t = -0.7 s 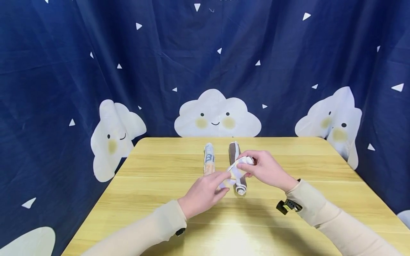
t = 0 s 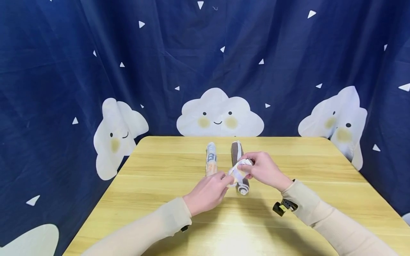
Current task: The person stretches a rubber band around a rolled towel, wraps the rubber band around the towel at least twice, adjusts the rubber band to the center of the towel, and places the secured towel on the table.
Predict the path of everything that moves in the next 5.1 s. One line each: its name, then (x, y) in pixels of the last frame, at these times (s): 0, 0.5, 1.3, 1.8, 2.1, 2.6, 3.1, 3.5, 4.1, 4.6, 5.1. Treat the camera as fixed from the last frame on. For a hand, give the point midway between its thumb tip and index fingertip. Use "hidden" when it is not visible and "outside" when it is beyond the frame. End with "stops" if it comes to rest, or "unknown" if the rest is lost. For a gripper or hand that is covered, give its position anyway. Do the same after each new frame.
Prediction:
right hand: (237, 167) (240, 163) (239, 162) (239, 163) (240, 162) (242, 157) (239, 160) (240, 161) (241, 161) stops

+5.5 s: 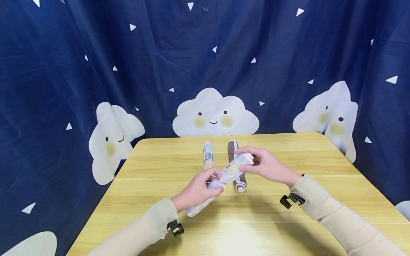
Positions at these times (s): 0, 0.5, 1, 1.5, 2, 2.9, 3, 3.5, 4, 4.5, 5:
lavender rolled towel: (218, 183) (220, 182) (220, 179) (220, 180) (221, 184) (224, 180) (224, 179) (223, 180) (224, 182) (226, 186) (228, 181)
thin tan rubber band: (218, 181) hidden hidden hidden (221, 183) hidden hidden hidden (223, 185) (224, 187) (229, 182)

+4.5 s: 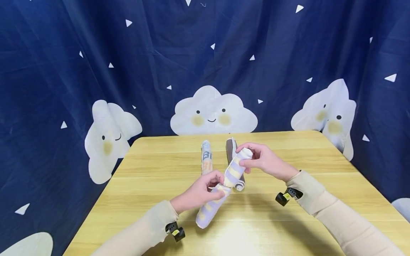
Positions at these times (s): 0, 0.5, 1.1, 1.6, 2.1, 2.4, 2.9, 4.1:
lavender rolled towel: (225, 185) (227, 180) (226, 181) (226, 181) (224, 183) (225, 182) (224, 176) (226, 177)
thin tan rubber band: (223, 186) (228, 181) hidden hidden (221, 185) (222, 183) (222, 178) hidden
left hand: (222, 190) (227, 185) (224, 187) (222, 192) (220, 187) (223, 186) (222, 181) (223, 185)

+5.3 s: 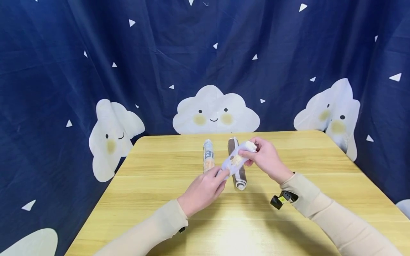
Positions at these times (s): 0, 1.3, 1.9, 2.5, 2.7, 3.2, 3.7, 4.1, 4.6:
lavender rolled towel: (226, 174) (217, 175) (203, 166) (182, 159) (177, 158) (169, 159) (164, 161) (161, 163) (161, 165)
thin tan rubber band: hidden (219, 177) (208, 169) (186, 159) (181, 157) hidden hidden hidden hidden
left hand: (226, 179) (220, 175) (205, 163) (182, 155) (177, 154) (170, 153) (165, 156) (163, 158) (163, 159)
right hand: (241, 151) (232, 149) (234, 149) (237, 156) (238, 157) (239, 160) (240, 162) stops

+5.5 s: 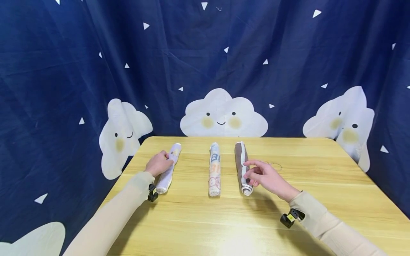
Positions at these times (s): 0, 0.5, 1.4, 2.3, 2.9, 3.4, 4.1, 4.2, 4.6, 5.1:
thin tan rubber band: (277, 167) (277, 167) (277, 167) (277, 167) (277, 167) (277, 167) (269, 166) (269, 166) (270, 167) (269, 170)
left hand: (168, 161) (168, 159) (191, 160) (215, 166) (214, 167) (212, 166) (216, 170) (216, 171) (213, 173) (212, 174)
right hand: (246, 170) (246, 172) (251, 172) (260, 174) (269, 172) (271, 169) (273, 171) stops

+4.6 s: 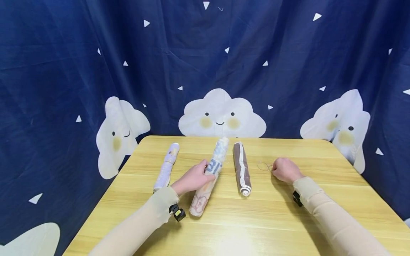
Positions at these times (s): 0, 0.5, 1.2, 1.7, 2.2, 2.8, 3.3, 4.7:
rolled towel with blue lettering: (211, 174) (211, 173) (213, 172) (214, 175) (215, 176) (213, 177) (214, 178) (216, 184)
thin tan rubber band: (270, 168) (270, 171) (271, 171) (271, 173) (266, 174) (258, 179) (256, 180) (247, 184)
left hand: (212, 173) (211, 175) (215, 170) (215, 174) (217, 174) (217, 175) (217, 176) (226, 175)
right hand: (274, 174) (273, 174) (273, 168) (272, 168) (261, 170) (255, 178) (254, 181) (246, 181)

